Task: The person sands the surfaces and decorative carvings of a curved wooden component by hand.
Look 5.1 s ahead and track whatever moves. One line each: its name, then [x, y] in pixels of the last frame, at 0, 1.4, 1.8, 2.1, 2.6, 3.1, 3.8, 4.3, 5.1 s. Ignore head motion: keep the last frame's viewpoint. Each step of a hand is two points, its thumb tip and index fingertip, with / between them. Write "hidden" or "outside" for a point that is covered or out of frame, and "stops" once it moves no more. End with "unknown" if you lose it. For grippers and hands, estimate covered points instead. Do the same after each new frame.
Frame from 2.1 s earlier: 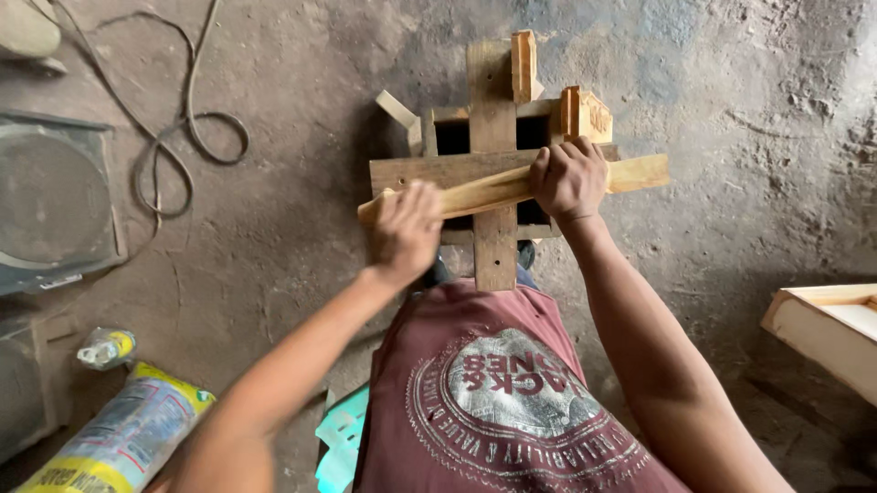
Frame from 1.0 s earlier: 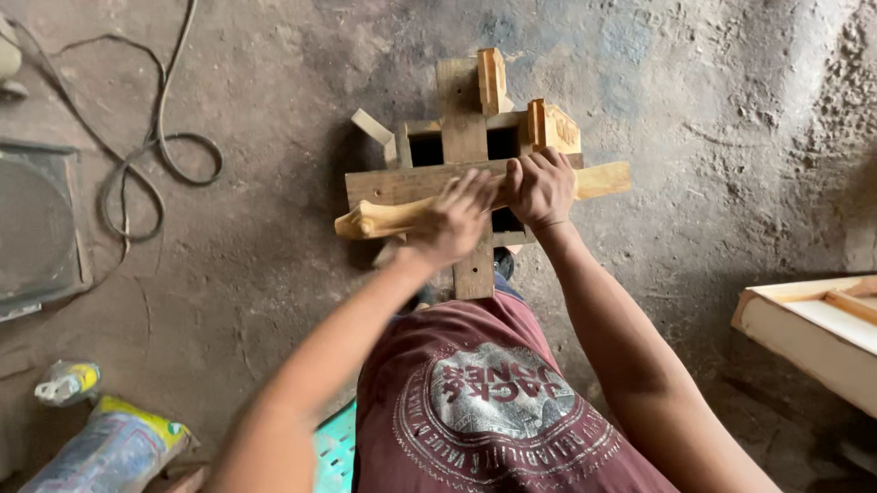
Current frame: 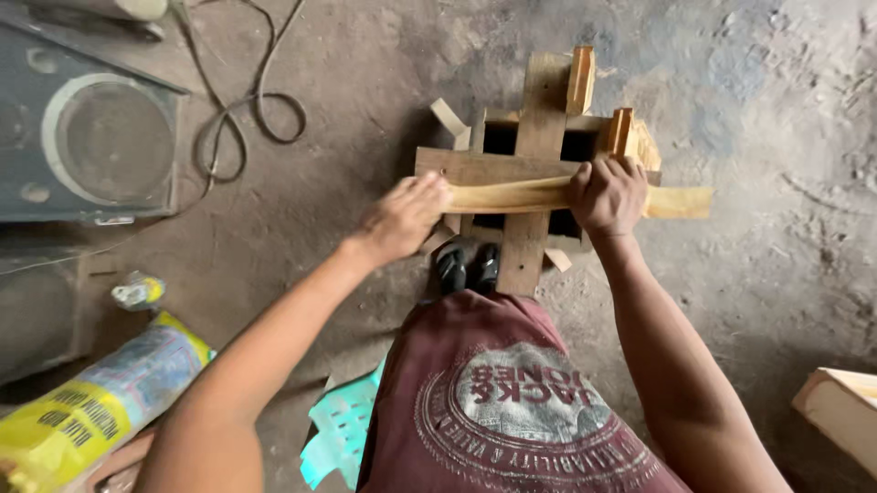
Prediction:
curved carved wooden leg: [555, 194] [599, 165] [596, 163] [600, 152] [598, 155] [595, 163] [608, 147] [607, 154] [605, 159]
left hand: [435, 206]/[452, 189] [448, 182]/[454, 153] [449, 185]/[452, 157] [454, 182]/[458, 156] [458, 167]/[461, 141] [482, 139]/[485, 116] [477, 158]/[482, 129] [462, 167]/[472, 136] [470, 154]/[468, 126]
right hand: [588, 154]/[590, 165] [495, 197]/[529, 154] [495, 198]/[527, 152] [500, 182]/[529, 148] [497, 188]/[530, 150] [497, 191]/[529, 158] [505, 180]/[538, 144] [506, 187]/[540, 146] [507, 196]/[540, 151]

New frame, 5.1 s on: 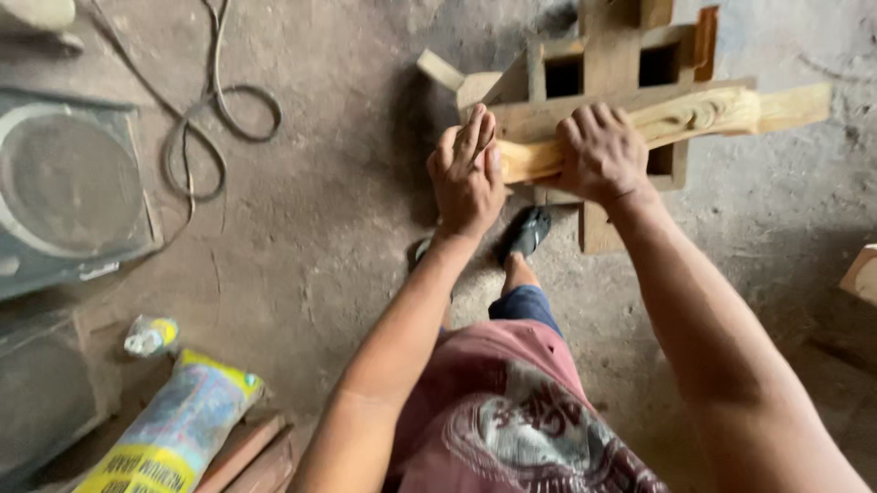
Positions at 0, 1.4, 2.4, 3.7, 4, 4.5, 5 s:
curved carved wooden leg: [650, 126] [663, 123] [655, 147] [619, 171] [613, 178] [613, 174] [625, 150]
piece of sandpaper: hidden hidden [457, 220] [524, 191] [549, 195] [521, 183] hidden
left hand: [494, 150]/[487, 117] [524, 139]/[526, 103] [457, 221]/[465, 208] [497, 189]/[497, 166] [497, 187]/[496, 167] [483, 179]/[492, 152] [497, 192]/[496, 158]
right hand: [536, 183]/[569, 127] [535, 174]/[571, 130] [539, 194]/[569, 143] [505, 219]/[522, 176] [554, 205]/[546, 188] [511, 199]/[511, 180] [592, 182]/[586, 164]

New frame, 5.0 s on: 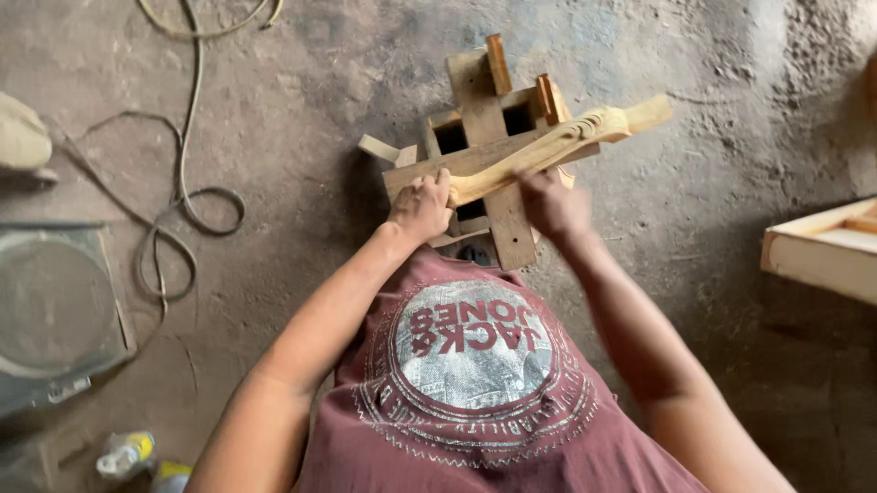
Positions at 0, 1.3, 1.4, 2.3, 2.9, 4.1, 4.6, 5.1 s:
curved carved wooden leg: [545, 151] [522, 164] [517, 172] [450, 142] [453, 149] [473, 140] [474, 143] [460, 145]
piece of sandpaper: hidden [560, 191] [561, 220] [604, 154] [550, 179] [566, 106] [475, 154] [590, 110]
left hand: [448, 207]/[441, 178] [466, 213]/[439, 175] [493, 204]/[471, 161] [445, 110]/[428, 122] [433, 192]/[418, 128] [447, 174]/[442, 144] [451, 174]/[442, 141] [465, 168]/[455, 123]
right hand: [528, 184]/[518, 170] [557, 202]/[553, 189] [556, 227]/[556, 219] [605, 175]/[603, 149] [550, 188]/[546, 176] [537, 123]/[535, 116] [465, 169]/[464, 152] [589, 100]/[588, 82]

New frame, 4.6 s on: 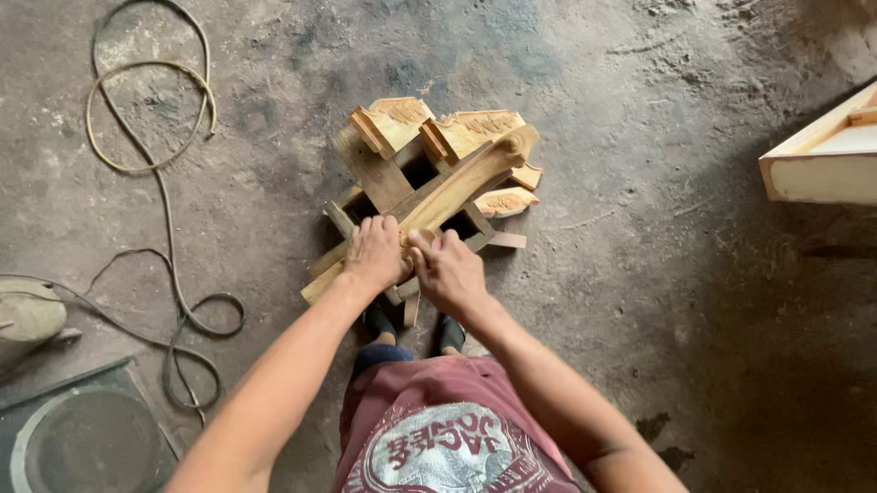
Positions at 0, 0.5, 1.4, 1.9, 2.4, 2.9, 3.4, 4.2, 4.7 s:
curved carved wooden leg: [425, 216] [410, 226] [412, 228] [412, 227] [403, 229] [398, 230] [404, 240] [419, 230] [417, 227]
piece of sandpaper: [422, 238] [523, 164] [518, 149] [530, 130] [511, 143] [500, 141] [485, 140] [454, 185] [504, 142]
left hand: [411, 251]/[393, 224] [421, 245]/[400, 206] [423, 244]/[399, 221] [419, 250]/[395, 226] [419, 245]/[394, 210] [418, 244]/[396, 219] [425, 252]/[403, 227] [437, 245]/[410, 221] [427, 245]/[406, 223]
right hand: [416, 256]/[412, 239] [518, 157]/[514, 137] [509, 155]/[506, 139] [521, 141]/[514, 132] [511, 154]/[505, 143] [512, 156]/[501, 149] [484, 154]/[495, 170] [469, 191]/[464, 180] [491, 169]/[493, 160]

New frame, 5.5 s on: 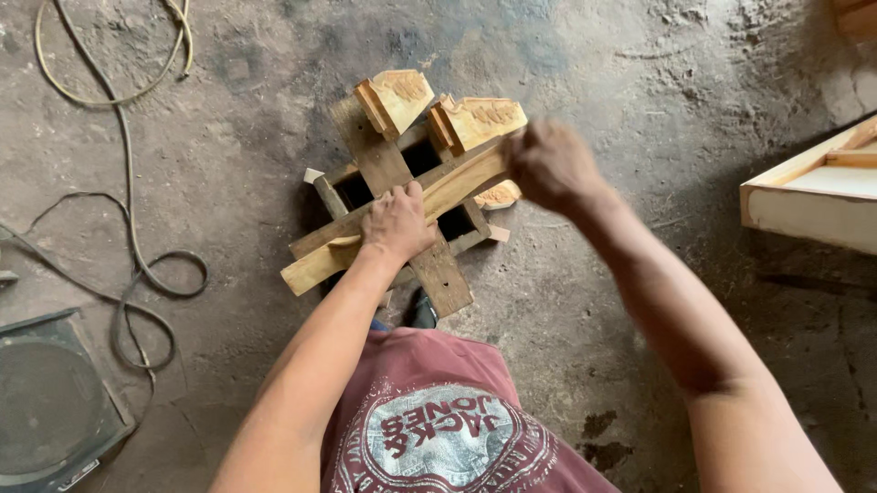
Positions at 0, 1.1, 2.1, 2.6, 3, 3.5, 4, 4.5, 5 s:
curved carved wooden leg: [418, 208] [467, 197] [458, 205] [445, 216] [439, 231] [425, 199] [425, 188] [427, 192] [430, 194]
piece of sandpaper: hidden [530, 163] [434, 233] [479, 223] [517, 216] [565, 206] [445, 184] [440, 192] [466, 178]
left hand: [435, 225]/[410, 197] outside [432, 236]/[414, 221] [425, 246]/[410, 231] [432, 267]/[403, 239] [394, 257]/[357, 216] [341, 179]/[331, 185] [341, 194]/[350, 204] [343, 198]/[350, 206]
right hand: [525, 133]/[544, 147] [521, 174]/[519, 157] [446, 243]/[437, 225] [466, 211]/[459, 200] [479, 277]/[465, 272] [563, 194]/[567, 186] [429, 179]/[441, 180] [421, 190]/[435, 185] [448, 183]/[453, 177]

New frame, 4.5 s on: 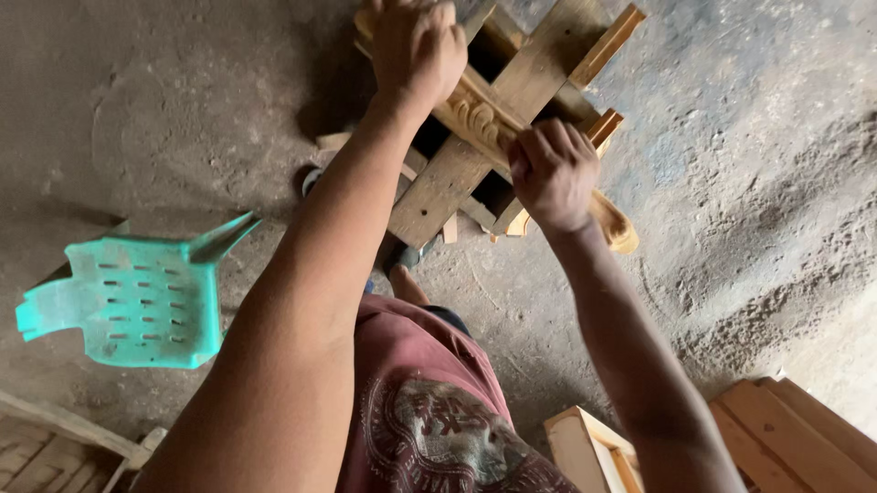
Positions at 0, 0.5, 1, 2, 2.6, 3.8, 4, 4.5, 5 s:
curved carved wooden leg: [496, 133] [494, 137] [498, 127] [496, 133] [487, 141] [454, 137] [443, 146] [437, 188] [424, 169]
piece of sandpaper: [518, 153] [559, 182] [525, 128] [502, 155] [558, 220] [525, 214] [516, 213] [569, 269] [495, 173]
left hand: [447, 12]/[439, 32] [444, 17]/[435, 32] [445, 8]/[436, 25] [444, 21]/[440, 38] [437, 17]/outside [478, 136]/[461, 87] [455, 162]/[431, 120] [420, 223]/[439, 172] [421, 187]/[434, 157]
right hand: [512, 130]/[522, 145] [543, 162]/[555, 166] [528, 124]/[530, 120] [497, 133]/[502, 133] [578, 205]/[581, 190] [512, 226]/[522, 202] [504, 223]/[512, 194] [566, 274]/[570, 251] [498, 170]/[505, 178]

